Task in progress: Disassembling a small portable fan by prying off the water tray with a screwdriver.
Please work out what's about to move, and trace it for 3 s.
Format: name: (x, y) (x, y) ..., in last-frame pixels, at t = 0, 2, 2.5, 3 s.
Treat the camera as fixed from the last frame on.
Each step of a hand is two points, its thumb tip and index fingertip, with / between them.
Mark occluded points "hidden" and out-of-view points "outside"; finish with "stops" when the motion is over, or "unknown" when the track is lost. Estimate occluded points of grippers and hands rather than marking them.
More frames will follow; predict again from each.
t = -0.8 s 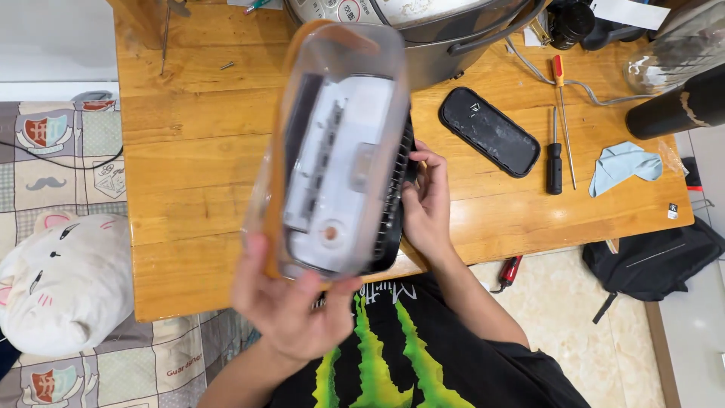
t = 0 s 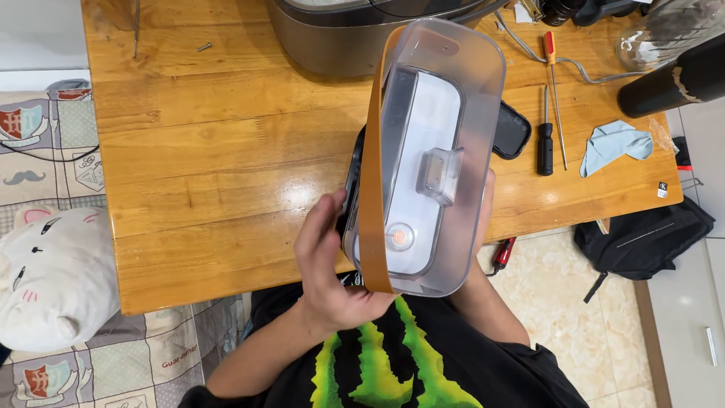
portable fan with clear water tray and orange strap: (421, 164) (395, 162) (393, 164) (389, 160)
black fan grille: (355, 187) (316, 181) stops
left hand: (407, 280)/(323, 211) (374, 265)/(337, 246) (370, 269)/(341, 248) (362, 264)/(339, 243)
right hand: (456, 159)/(459, 172) (466, 243)/(457, 234) (476, 229)/(452, 228) (418, 227)/(434, 232)

